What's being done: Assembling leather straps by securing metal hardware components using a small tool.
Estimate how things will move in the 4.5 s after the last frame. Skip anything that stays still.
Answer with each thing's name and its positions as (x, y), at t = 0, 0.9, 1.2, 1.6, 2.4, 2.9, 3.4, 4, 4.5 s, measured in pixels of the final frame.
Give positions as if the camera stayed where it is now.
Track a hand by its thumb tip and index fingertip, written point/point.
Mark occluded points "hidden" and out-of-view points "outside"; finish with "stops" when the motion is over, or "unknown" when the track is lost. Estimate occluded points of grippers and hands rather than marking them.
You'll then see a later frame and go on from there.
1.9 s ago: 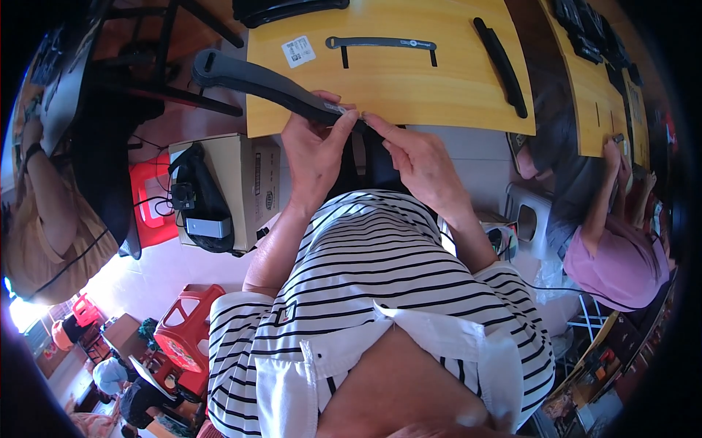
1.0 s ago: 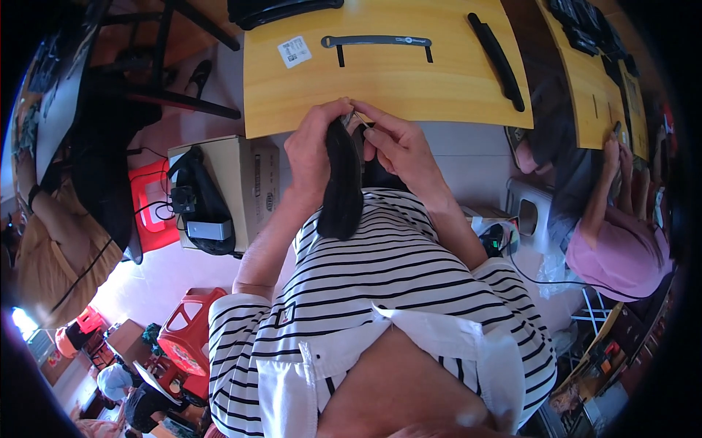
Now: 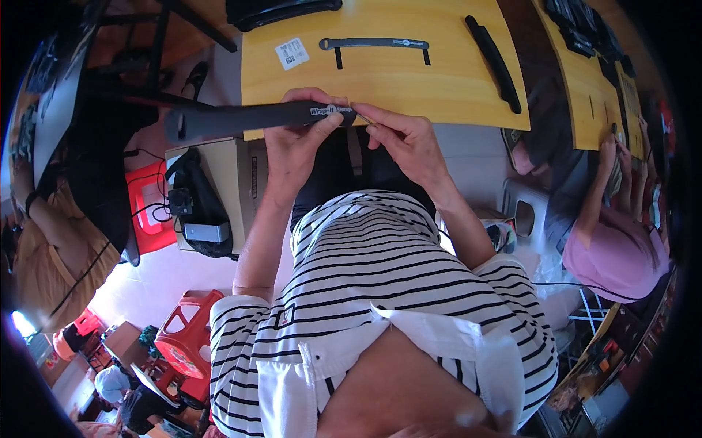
bundle of gray straps: (263, 116) (314, 95) (309, 89) (322, 87) (369, 111) (365, 132) (372, 140) (332, 141) (290, 94)
small yellow-handled screwdriver: (371, 124) hidden hidden hidden (405, 145) (394, 137) (435, 112) (533, 7) (528, 48)
gray strap with white logo: hidden hidden hidden hidden hidden hidden (408, 95) outside (474, 9)
left hand: (340, 116)/(328, 96) (328, 105)/(341, 107) (336, 113)/(349, 110) (345, 118)/(358, 111) (354, 162)/(375, 141) (354, 119)/(377, 141) (356, 141)/(379, 150) (312, 164)/(344, 162) (303, 104)/(291, 99)
right hand: (371, 129)/(358, 105) (375, 144)/(348, 123) (376, 138)/(356, 111) (382, 126)/(367, 113) (388, 124)/(390, 132) (380, 129)/(394, 147) (444, 63)/(452, 84) outside/(551, 3) (510, 32)/(513, 33)

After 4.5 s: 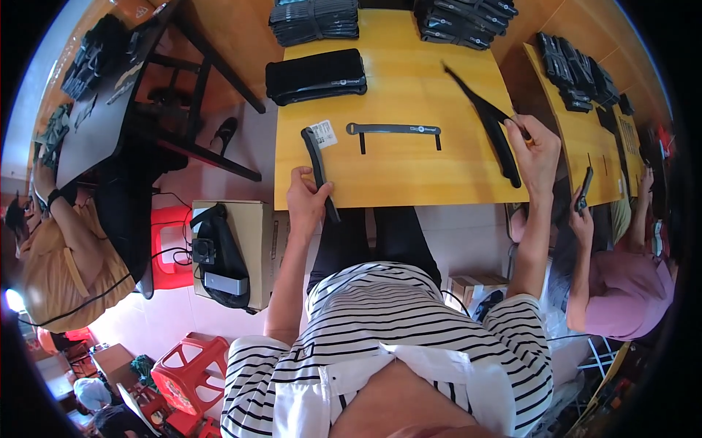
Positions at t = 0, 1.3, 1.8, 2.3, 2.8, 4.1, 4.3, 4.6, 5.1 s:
small yellow-handled screwdriver: (524, 136) (454, 200) (465, 154) (457, 141) (455, 139) (452, 141) stops
gray strap with white logo: (480, 103) (376, 198) (393, 149) (391, 133) stops
left hand: (330, 182)/(319, 176) (378, 184)/(391, 182) (349, 145)/(351, 142) (350, 129)/(349, 130) (349, 130)/(348, 131) stops
right hand: (510, 123)/(513, 122) (436, 202)/(430, 194) (446, 152)/(446, 152) (439, 137)/(440, 139) stops

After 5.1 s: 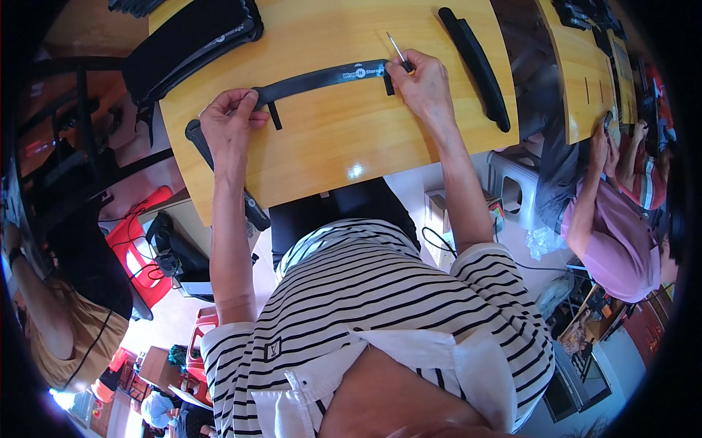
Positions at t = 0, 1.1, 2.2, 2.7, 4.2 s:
small yellow-handled screwdriver: (407, 67) (405, 67) (402, 60) (398, 53) hidden
left hand: (253, 92)/(253, 92) (252, 92)/(252, 92) (255, 87)/(253, 88) (252, 86)/(239, 83) (335, 108)/(297, 59)
right hand: (390, 64)/(395, 71) (389, 63)/(394, 70) (388, 60)/(396, 66) (386, 53)/(392, 57) (374, 83)/(368, 62)

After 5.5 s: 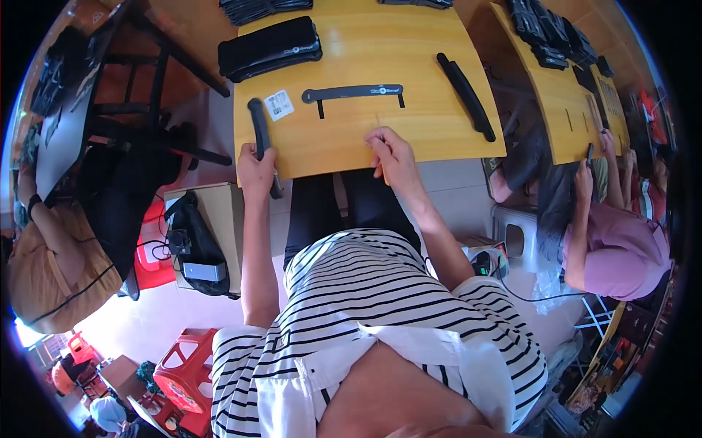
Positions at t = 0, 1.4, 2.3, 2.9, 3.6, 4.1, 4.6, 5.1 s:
bundle of gray straps: (263, 145) (267, 133) (254, 136) (247, 133) (242, 132) (250, 136) stops
small yellow-handled screwdriver: (382, 153) (354, 173) (350, 188) (354, 192) (355, 193) (354, 189) (355, 196) (355, 197)
left hand: (275, 147)/(265, 148) (292, 144)/(303, 135) (285, 144)/(295, 135) stops
right hand: (378, 140)/(374, 142) (345, 158)/(326, 151) (348, 184)/(328, 161) (349, 181)/(327, 160) (345, 178)/(328, 155) (347, 170)/(334, 152) (347, 179)/(329, 157) (349, 181)/(328, 160)

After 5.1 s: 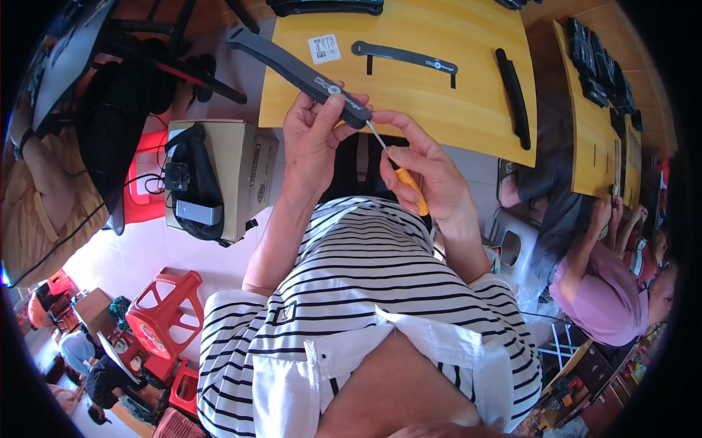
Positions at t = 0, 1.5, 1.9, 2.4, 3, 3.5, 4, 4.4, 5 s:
bundle of gray straps: (299, 74) (314, 70) (312, 75) (323, 78) (319, 76) (354, 98) (341, 92) stops
small yellow-handled screwdriver: (398, 168) (396, 164) (398, 167) hidden hidden hidden (404, 164) (406, 170) (414, 181)
left hand: (335, 94)/(341, 85) (345, 102)/(351, 92) (348, 102)/(350, 92) (347, 107)/(351, 102) (351, 108)/(354, 100) (364, 120)/(370, 121) (360, 114)/(369, 112) stops
right hand: (397, 148)/(376, 120) (393, 155)/(373, 122) (392, 152)/(370, 121) (394, 152)/(367, 121) (389, 155)/(371, 120) (392, 154)/(377, 125) (405, 166)/(389, 126) (405, 172)/(383, 133) (407, 172)/(383, 138)

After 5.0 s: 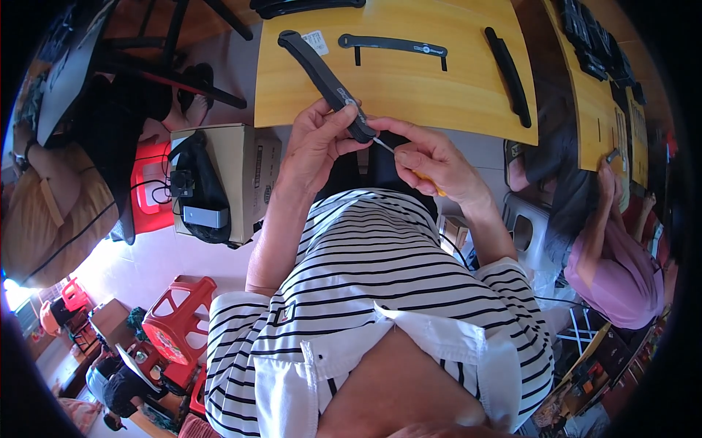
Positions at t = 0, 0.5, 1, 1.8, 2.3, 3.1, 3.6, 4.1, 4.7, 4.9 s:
bundle of gray straps: (326, 83) (324, 80) (322, 78) (328, 81) (319, 73) (339, 70) (375, 81) (379, 81) (411, 77) (429, 99)
small yellow-handled screwdriver: (408, 164) (407, 167) (391, 147) (384, 142) (380, 139) (405, 125) hidden hidden (432, 128) (471, 110)
gray strap with white logo: hidden hidden hidden hidden hidden hidden hidden hidden (408, 119) (438, 102)
left hand: (346, 104)/(358, 101) (355, 108)/(358, 104) (354, 109)/(358, 97) (362, 128)/(362, 104) (363, 123)/(355, 97) (367, 124)/(368, 104) (382, 141)/(391, 121) (383, 128)/(395, 111) (398, 129)/(420, 116) (392, 146)/(416, 138)
right hand: (400, 156)/(373, 124) (399, 159)/(374, 126) (392, 151)/(372, 121) (392, 152)/(372, 122) (383, 145)/(364, 117) (388, 133)/(391, 125) (392, 145)/(397, 150) (396, 133)/(403, 132) (424, 110)/(425, 125) (462, 87)/(461, 98)

